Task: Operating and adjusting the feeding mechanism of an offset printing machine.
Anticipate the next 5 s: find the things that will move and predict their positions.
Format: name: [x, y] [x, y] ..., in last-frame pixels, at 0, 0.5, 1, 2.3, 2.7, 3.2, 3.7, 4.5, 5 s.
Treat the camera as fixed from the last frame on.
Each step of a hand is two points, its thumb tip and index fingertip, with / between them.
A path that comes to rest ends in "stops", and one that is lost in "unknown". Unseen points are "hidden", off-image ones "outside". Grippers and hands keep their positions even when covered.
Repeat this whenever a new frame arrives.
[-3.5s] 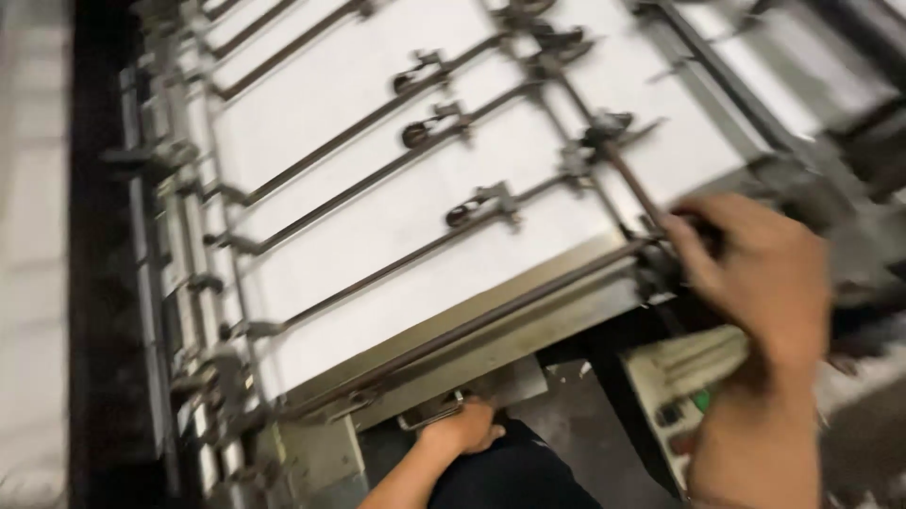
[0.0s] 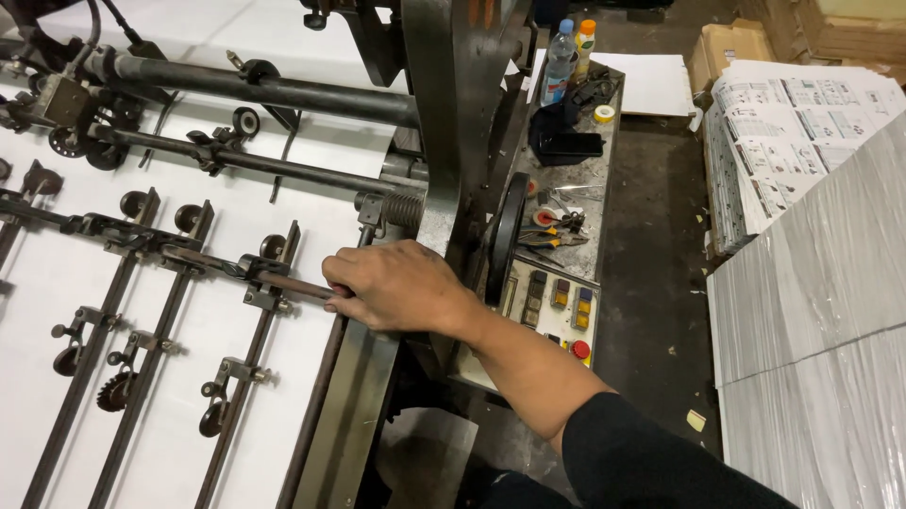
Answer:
right hand: [332, 310]/[351, 284] [338, 316]/[355, 292] [328, 322]/[348, 296] [331, 317]/[350, 294] [378, 255]/[400, 243] [364, 269]/[387, 255] [333, 307]/[356, 286] [328, 320]/[343, 298] [325, 317]/[339, 294]

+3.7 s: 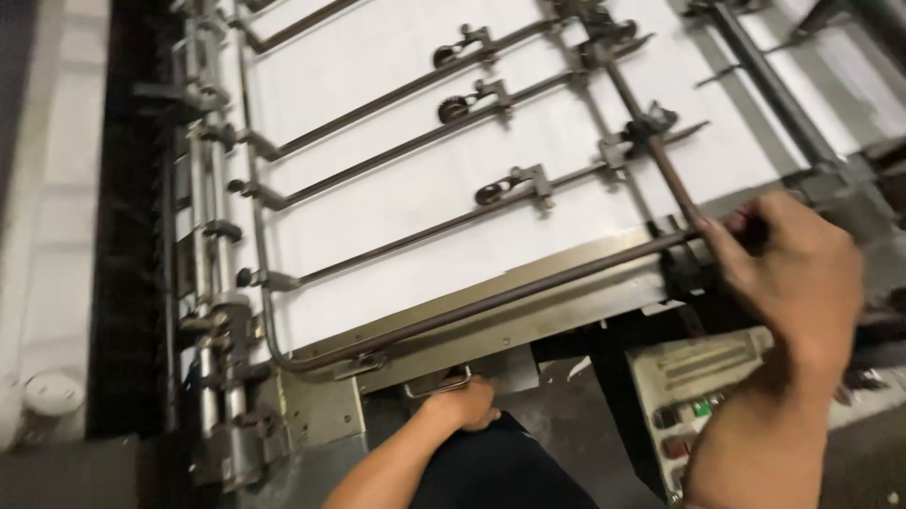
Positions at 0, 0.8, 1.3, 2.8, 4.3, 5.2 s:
left hand: [497, 418]/[486, 393] [485, 416]/[482, 381] [485, 416]/[485, 379] [485, 415]/[468, 397] [488, 406]/[475, 385] [486, 409]/[473, 387]
right hand: [707, 223]/[748, 232] [727, 234]/[757, 233] [727, 229]/[757, 226] [663, 249]/[671, 225] [681, 228]/[694, 215] [685, 227]/[699, 212]

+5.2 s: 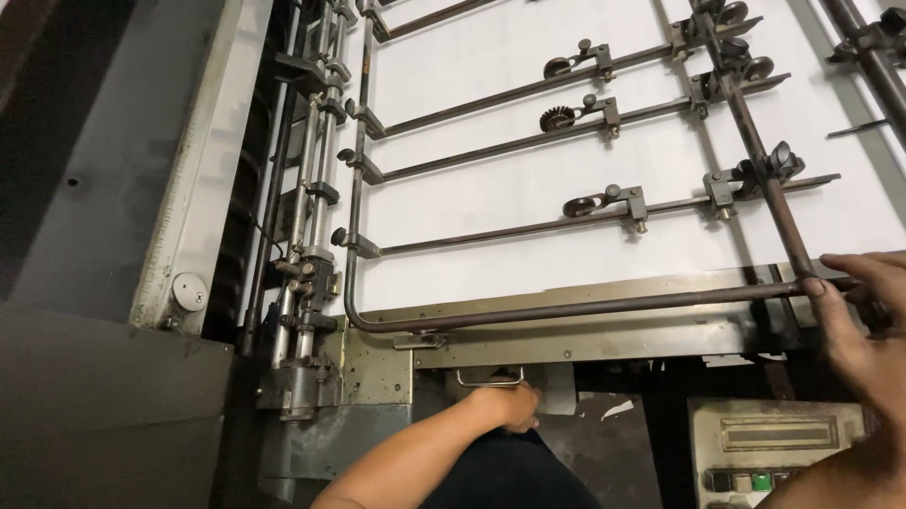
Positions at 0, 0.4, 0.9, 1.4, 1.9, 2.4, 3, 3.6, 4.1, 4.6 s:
left hand: [536, 426]/[526, 402] [537, 425]/[529, 401] [541, 430]/[541, 398] [531, 424]/[527, 396] [508, 414]/[510, 396] [505, 422]/[514, 398] [516, 426]/[525, 390] [530, 427]/[539, 392] [537, 437]/[535, 403] [542, 429]/[529, 407]
right hand: [813, 283]/[833, 271] [822, 280]/[836, 266] [848, 278]/[869, 265] [871, 291]/[895, 274] [868, 291]/[905, 271] [885, 300]/outside [874, 291]/[894, 274] [868, 294]/[893, 275] [862, 295]/[884, 275] [836, 286]/[855, 277]

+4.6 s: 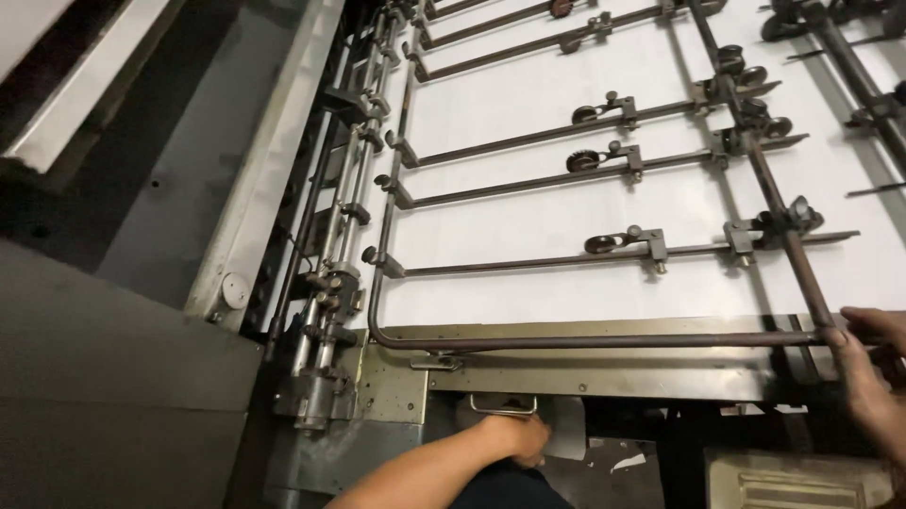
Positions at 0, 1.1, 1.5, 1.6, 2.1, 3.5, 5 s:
left hand: [539, 463]/[527, 439] [542, 462]/[531, 437] [557, 452]/[549, 424] [557, 451]/[550, 421] [544, 465]/[551, 429] [544, 475]/[549, 437] [509, 474]/[500, 444]
right hand: [828, 332]/[846, 325] [831, 325]/[848, 319] [826, 320]/[842, 311] [825, 321]/[840, 311] [864, 333]/[885, 316] [864, 342]/[882, 324] [835, 327]/[845, 318]

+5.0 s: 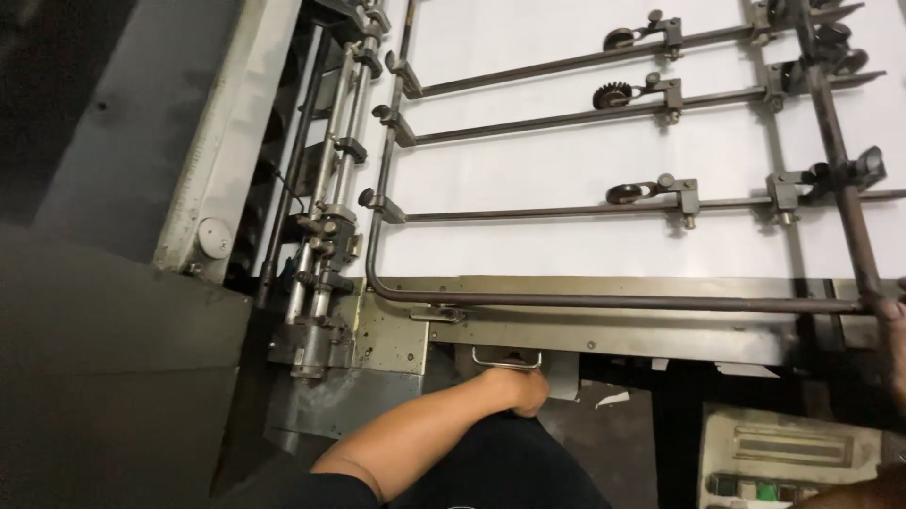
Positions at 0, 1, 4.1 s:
left hand: [507, 413]/[500, 385] [530, 419]/[512, 397] unknown
right hand: [870, 293]/[881, 285] [867, 308]/[887, 298] outside

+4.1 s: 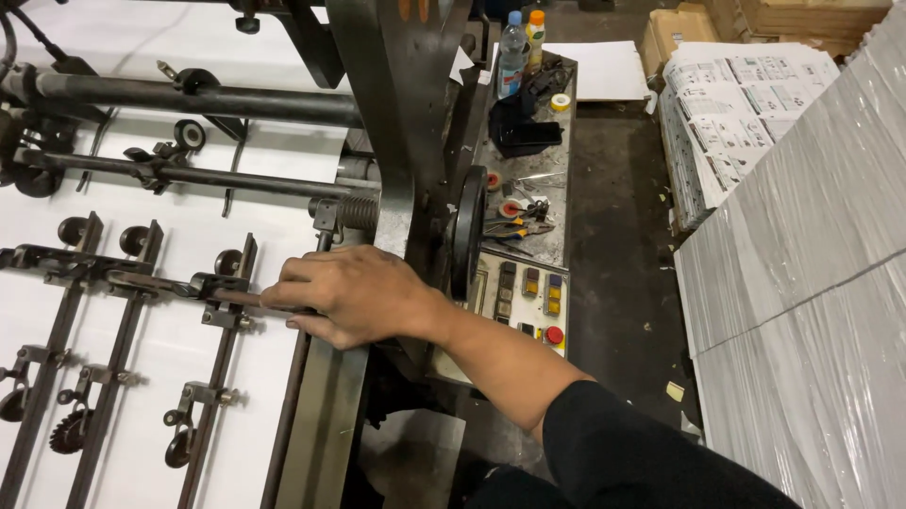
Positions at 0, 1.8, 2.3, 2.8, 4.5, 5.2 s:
right hand: [298, 330]/[270, 299] [294, 335]/[287, 307] [293, 331]/[284, 305] [291, 347]/[282, 318] unknown

